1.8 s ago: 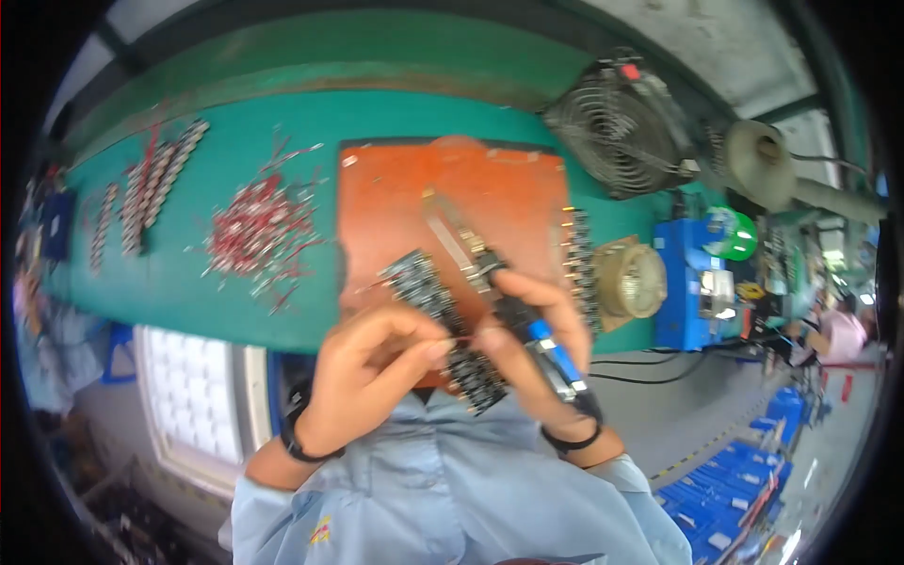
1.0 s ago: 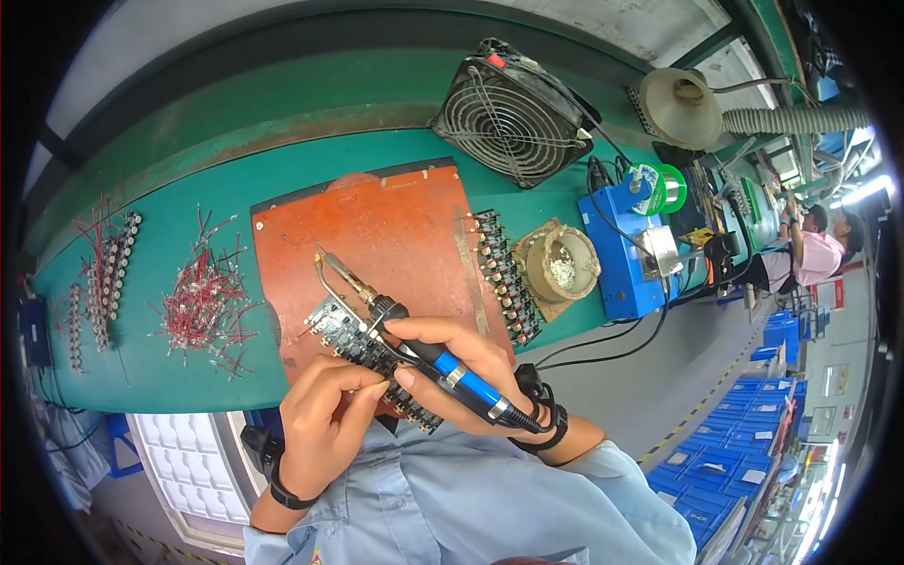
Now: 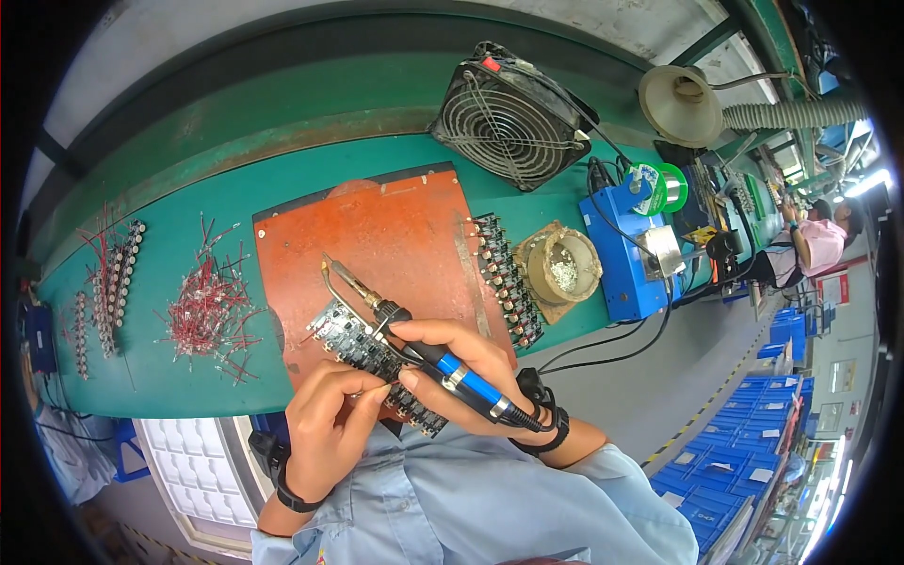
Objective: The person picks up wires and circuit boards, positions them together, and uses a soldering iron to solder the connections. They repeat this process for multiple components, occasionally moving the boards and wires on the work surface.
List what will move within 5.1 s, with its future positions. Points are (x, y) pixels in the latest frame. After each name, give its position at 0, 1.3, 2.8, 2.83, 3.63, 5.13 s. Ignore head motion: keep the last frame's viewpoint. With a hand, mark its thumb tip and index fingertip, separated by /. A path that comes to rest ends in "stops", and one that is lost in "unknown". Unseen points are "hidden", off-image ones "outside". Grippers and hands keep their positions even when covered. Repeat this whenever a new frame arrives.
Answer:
blue and black soldering iron: (420, 347) (453, 333) (471, 330) (470, 329) (422, 362) (463, 363)
short red wire with LED: (393, 380) hidden hidden hidden (359, 392) hidden
left hand: (381, 387)/(374, 382) (348, 381)/(342, 384) (257, 379)/(256, 383) (262, 384)/(261, 389) (359, 394)/(349, 391) (331, 352)/(323, 349)
right hand: (405, 378)/(398, 325) (437, 361)/(434, 303) (462, 353)/(448, 296) (462, 356)/(447, 299) (414, 395)/(403, 339) (463, 401)/(457, 346)

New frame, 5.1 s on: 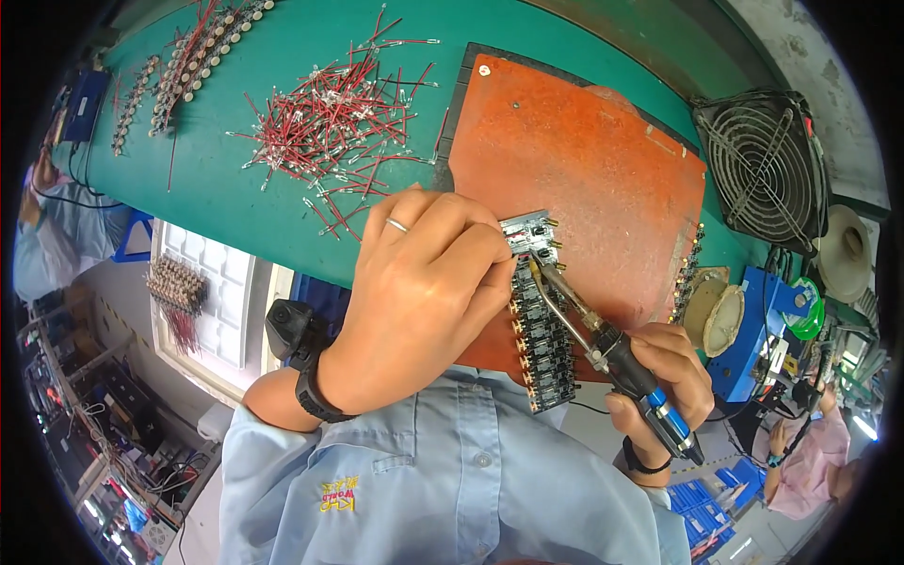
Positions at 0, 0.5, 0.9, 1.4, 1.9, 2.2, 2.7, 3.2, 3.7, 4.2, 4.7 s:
blue and black soldering iron: (624, 364) (644, 372) (656, 360) (673, 340) (672, 330) (657, 326) (672, 316) (630, 319) (662, 287) (610, 321) (615, 320)
short red wire with LED: hidden hidden hidden hidden (363, 227) (512, 303) (556, 355) (539, 354) (512, 308) (553, 353) (556, 357)
short red wire with LED: hidden hidden hidden hidden hidden (570, 232) (603, 314) (612, 301) (620, 289) stops
left hand: (489, 264)/(489, 259) (489, 263)/(492, 261) (499, 268)/(505, 241) (411, 241)/(401, 222) (356, 220)/(350, 216) (478, 304)/(481, 296) (519, 354)/(535, 344) (499, 341)/(507, 334) (483, 314)/(494, 303) (528, 357)/(538, 348) (527, 354)/(533, 345)
right hand: (594, 398)/(634, 346) (611, 420)/(655, 355) (628, 402)/(669, 342) (658, 379)/(686, 323) (661, 369)/(689, 311) (640, 372)/(666, 292) (631, 329)/(683, 285) (592, 348)/(622, 308) (642, 296)/(665, 268) (567, 351)/(605, 307) (575, 356)/(616, 322)

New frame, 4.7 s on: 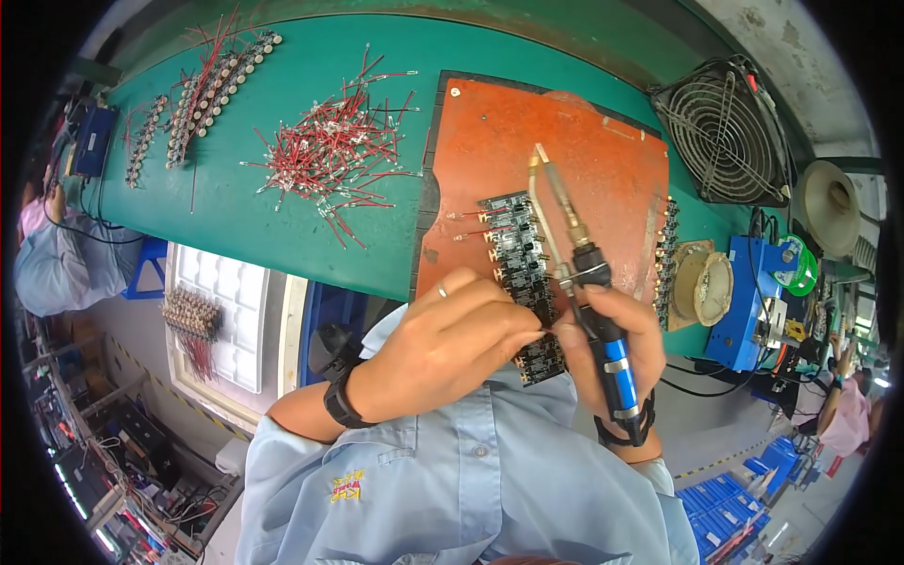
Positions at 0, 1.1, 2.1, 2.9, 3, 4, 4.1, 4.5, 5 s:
blue and black soldering iron: (596, 290) (606, 277) (656, 334) (609, 349) (607, 346) (650, 345) (673, 335) (696, 324) (657, 320)
short red wire with LED: (547, 331) (562, 314) (512, 252) hidden hidden hidden hidden (477, 252) (477, 252)
short red wire with LED: (599, 264) (599, 264) (599, 264) (599, 264) (599, 264) (599, 264) (599, 264) (599, 264) (569, 314)
left hand: (520, 332)/(523, 320) (530, 327)/(539, 313) (488, 261)/(492, 252) (490, 258)/(497, 249) (491, 258)/(497, 250) (489, 257)/(496, 249) (487, 261)/(503, 249) (586, 290)/(607, 274) (556, 312)/(560, 301)
right hand: (566, 331)/(595, 289) (563, 319)/(598, 257) (623, 383)/(669, 318) (591, 395)/(624, 339) (590, 394)/(623, 337) (627, 392)/(671, 330) (645, 384)/(689, 327) (684, 361)/(709, 318) (628, 353)/(654, 295)

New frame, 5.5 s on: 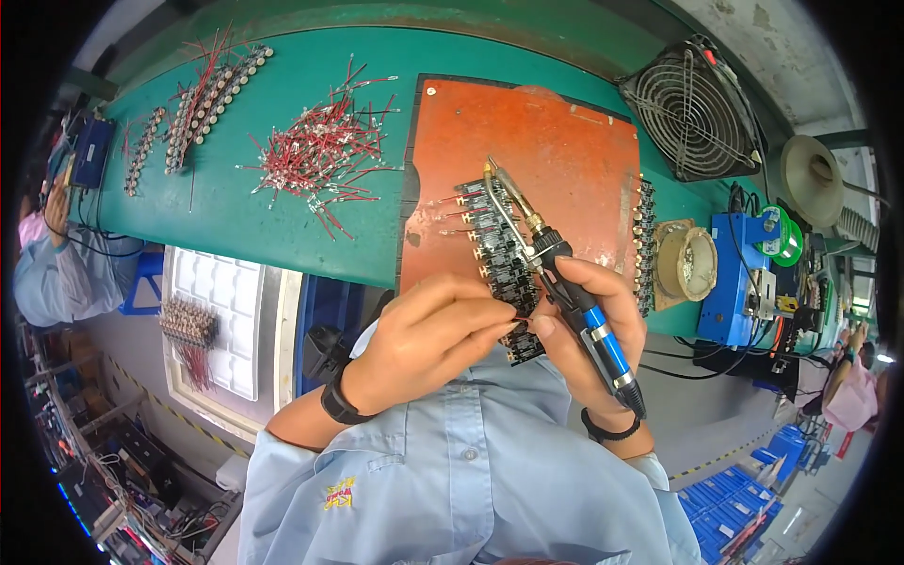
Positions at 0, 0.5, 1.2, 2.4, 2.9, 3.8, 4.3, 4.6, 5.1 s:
blue and black soldering iron: (565, 285) (606, 279) (580, 278) (596, 332) (605, 340) (629, 291) (623, 279) (618, 283) (603, 275)
short red wire with LED: (521, 319) (503, 293) (524, 308) hidden hidden hidden (455, 240) stops
short red wire with LED: hidden hidden hidden hidden hidden (330, 229) (339, 226) (334, 214) (423, 276)
left hand: (496, 319)/(496, 308) (477, 303)/(475, 292) (497, 318)/(497, 305) (471, 262)/(473, 253) (471, 260)/(475, 251) (449, 255)/(448, 237) (320, 230)/(316, 217) (325, 232)/(320, 227) (403, 275)/(399, 274)
right hand: (539, 322)/(562, 260) (584, 323)/(621, 251) (568, 337)/(595, 245) (580, 367)/(609, 317) (588, 380)/(622, 323) (618, 333)/(642, 283) (619, 315)/(640, 269) (607, 312)/(631, 269) (578, 315)/(607, 248)

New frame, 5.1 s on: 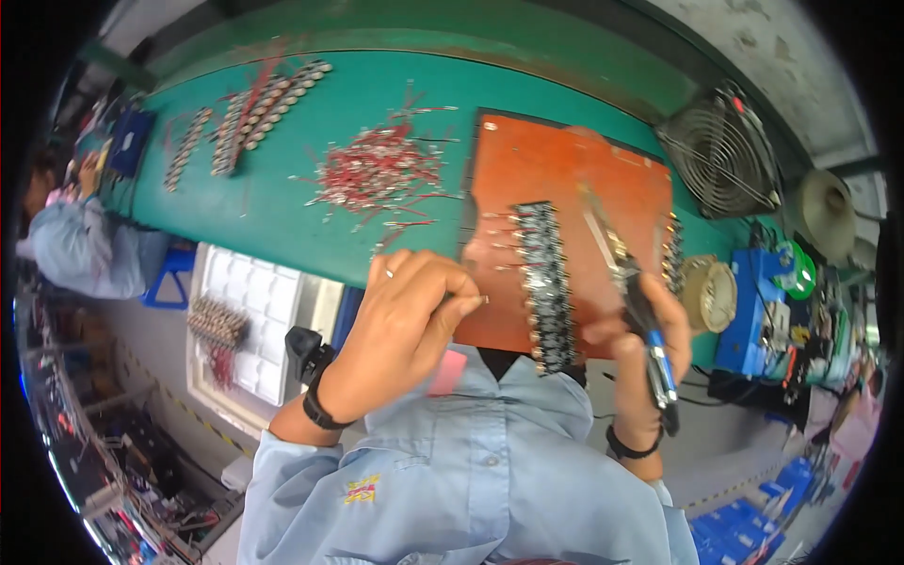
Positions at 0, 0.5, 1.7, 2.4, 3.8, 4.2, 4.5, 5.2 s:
blue and black soldering iron: (638, 305) (602, 306) (658, 343) (621, 368) (645, 334) (620, 325) (607, 322) (618, 320)
short red wire with LED: (480, 298) (565, 344) (536, 285) hidden (513, 284) stops
short red wire with LED: (387, 237) (387, 237) (387, 237) (387, 237) (388, 245) (500, 331) (557, 353) (565, 340)
left hand: (461, 296)/(458, 294) (547, 351)/(553, 337) (517, 295)/(516, 290) (514, 290)/(518, 284) (377, 268)/(372, 263) (484, 333)/(476, 327) (528, 357)/(523, 343) (541, 346)/(543, 339)
right hand: (616, 340)/(643, 281) (577, 341)/(604, 291) (636, 379)/(668, 327) (603, 407)/(632, 356) (638, 370)/(665, 322) (588, 353)/(615, 299) (573, 356)/(600, 302) (588, 354)/(616, 307)

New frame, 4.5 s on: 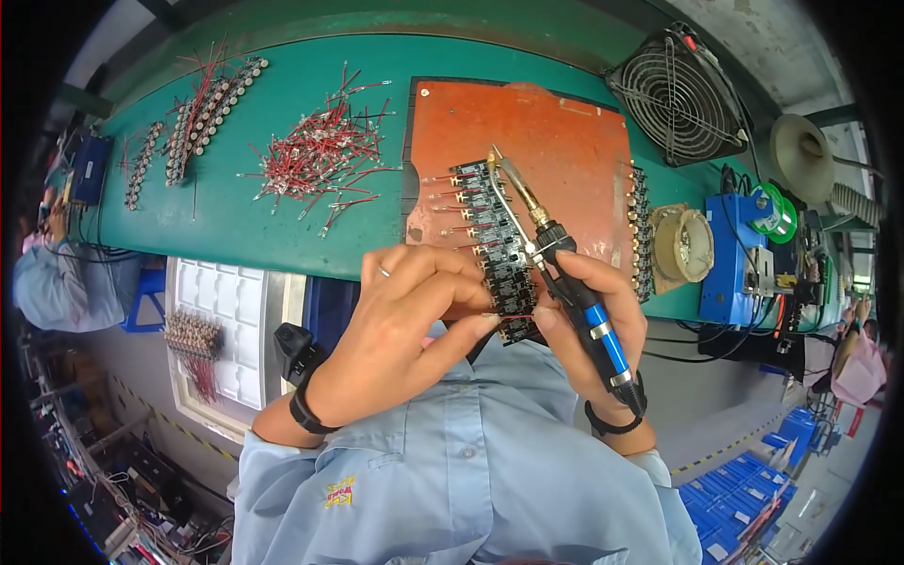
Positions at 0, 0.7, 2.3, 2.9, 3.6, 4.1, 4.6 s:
blue and black soldering iron: (568, 278) (581, 275) (594, 349) (633, 311) (619, 286) (580, 278) (590, 283)
short red wire with LED: (514, 316) (524, 302) hidden hidden (468, 267) stops
short red wire with LED: (332, 219) (332, 219) (332, 219) (332, 219) (402, 247) (540, 316) (532, 309)
left hand: (485, 325)/(477, 310) (500, 312)/(500, 304) (478, 273)/(480, 265) (475, 271)/(474, 264) (384, 253)/(378, 246) (516, 324)/(519, 310) (505, 319)/(511, 308)
right hand: (536, 319)/(557, 257) (553, 316)/(576, 261) (579, 389)/(604, 332) (618, 355)/(646, 298) (604, 331)/(624, 268) (547, 313)/(574, 253) (560, 320)/(584, 265)

